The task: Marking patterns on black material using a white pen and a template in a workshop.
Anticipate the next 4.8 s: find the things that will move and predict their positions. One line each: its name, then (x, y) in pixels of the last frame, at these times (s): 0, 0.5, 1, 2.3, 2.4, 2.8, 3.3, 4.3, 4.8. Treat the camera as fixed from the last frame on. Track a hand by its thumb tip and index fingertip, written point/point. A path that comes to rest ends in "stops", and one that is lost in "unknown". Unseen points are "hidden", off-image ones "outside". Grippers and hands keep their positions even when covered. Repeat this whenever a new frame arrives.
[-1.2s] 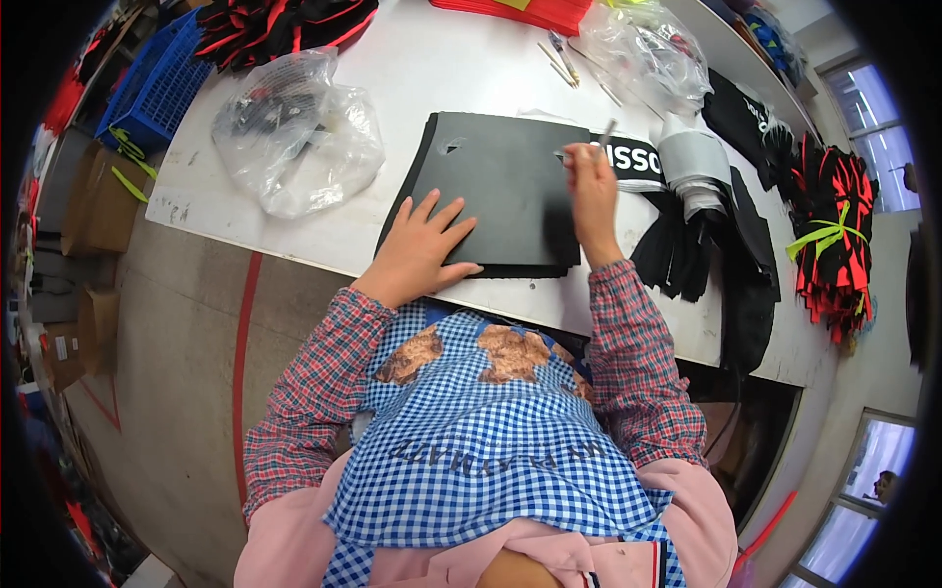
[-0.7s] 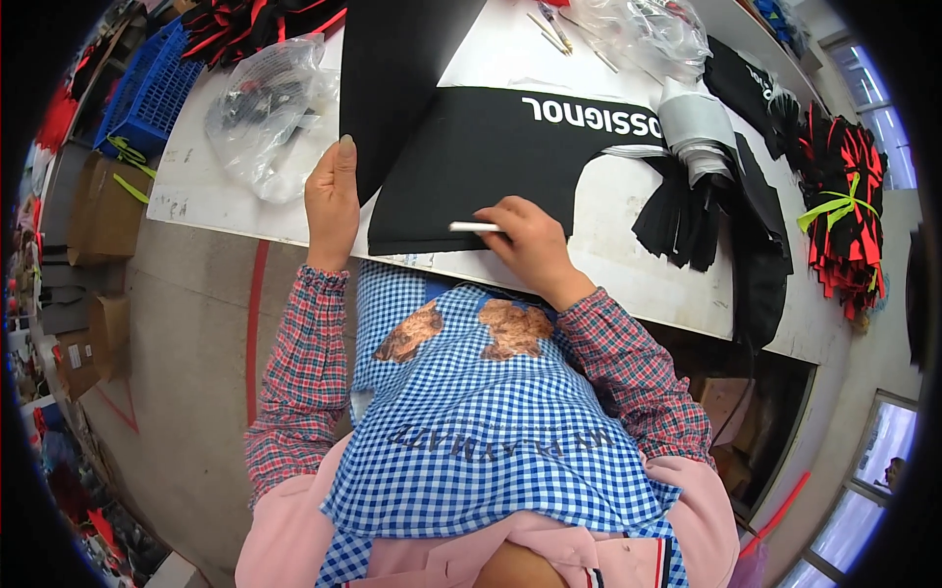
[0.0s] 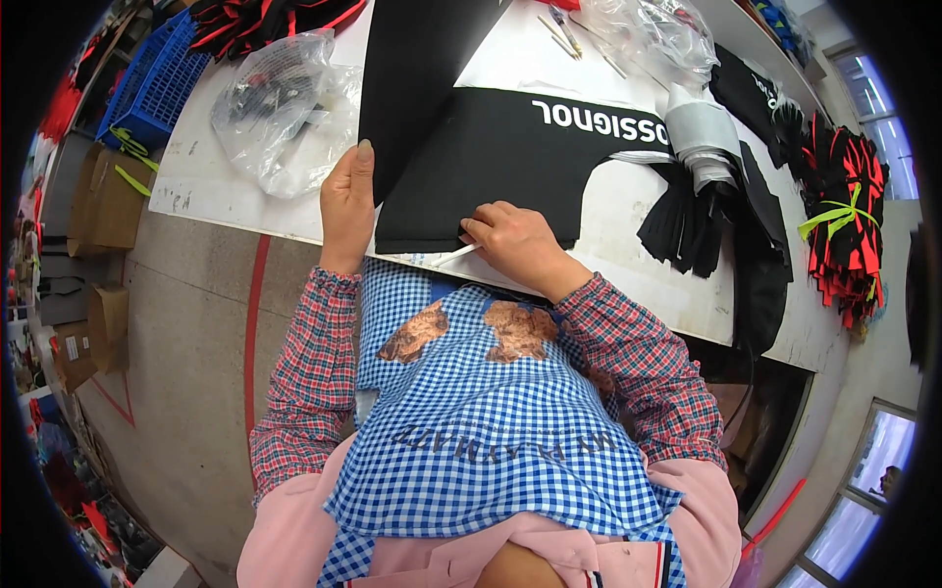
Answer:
dark grey template with cut-out holes: (412, 76) (422, 73) (432, 66) (515, 137) (517, 146) (509, 159) (504, 160) (496, 163) (494, 163)
white marking pen: (459, 253) (459, 238) (814, 177) hidden hidden (647, 163) (589, 174) (575, 172) (579, 176)
black fabric panel with Rossignol logo: (497, 162) (510, 156) (727, 125) (763, 215) stops
translucent white paper sheet: hidden hidden (581, 117) (709, 104) (717, 111) (709, 115) stops
left hand: (366, 146)/(375, 178) (369, 149)/(378, 180) (376, 151)/(376, 184) (447, 204)/(449, 182) (452, 210)/(454, 186) (460, 236)/(455, 197) (452, 232)/(438, 189) (437, 211)/(427, 179) (444, 197)/(440, 162)
right hand: (471, 242)/(469, 225) (478, 234)/(474, 216) (794, 176)/(793, 175) (716, 120)/(722, 122) (727, 128)/(732, 131) (641, 161)/(646, 171) (571, 182)/(583, 195) (557, 187)/(572, 200) (559, 187)/(576, 201)

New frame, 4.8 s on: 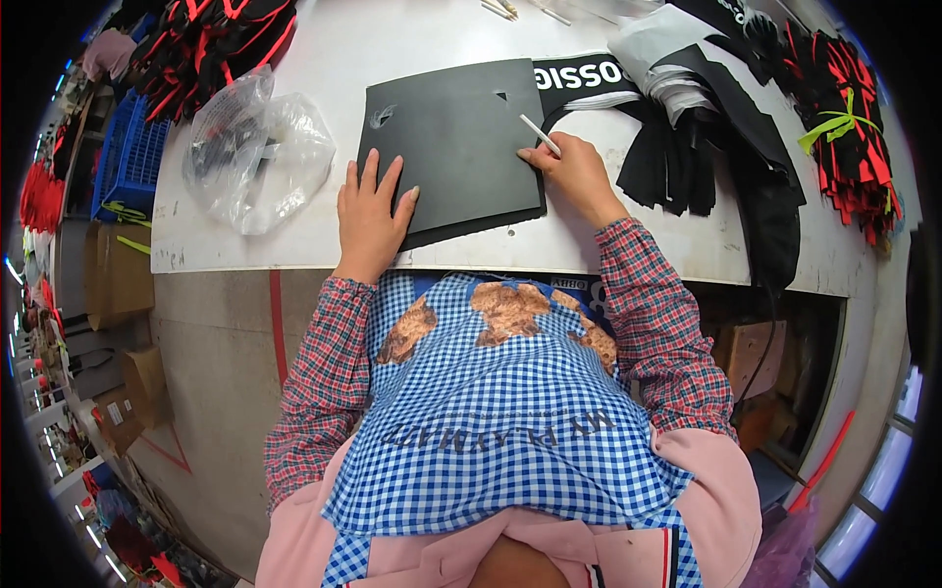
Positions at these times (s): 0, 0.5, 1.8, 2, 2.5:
white marking pen: (542, 137) (561, 124) (536, 78) (537, 80) (444, 87)
right hand: (523, 154)/(546, 163) (550, 117)/(554, 149) (513, 78)/(516, 87) (514, 77)/(519, 85) (423, 87)/(424, 104)

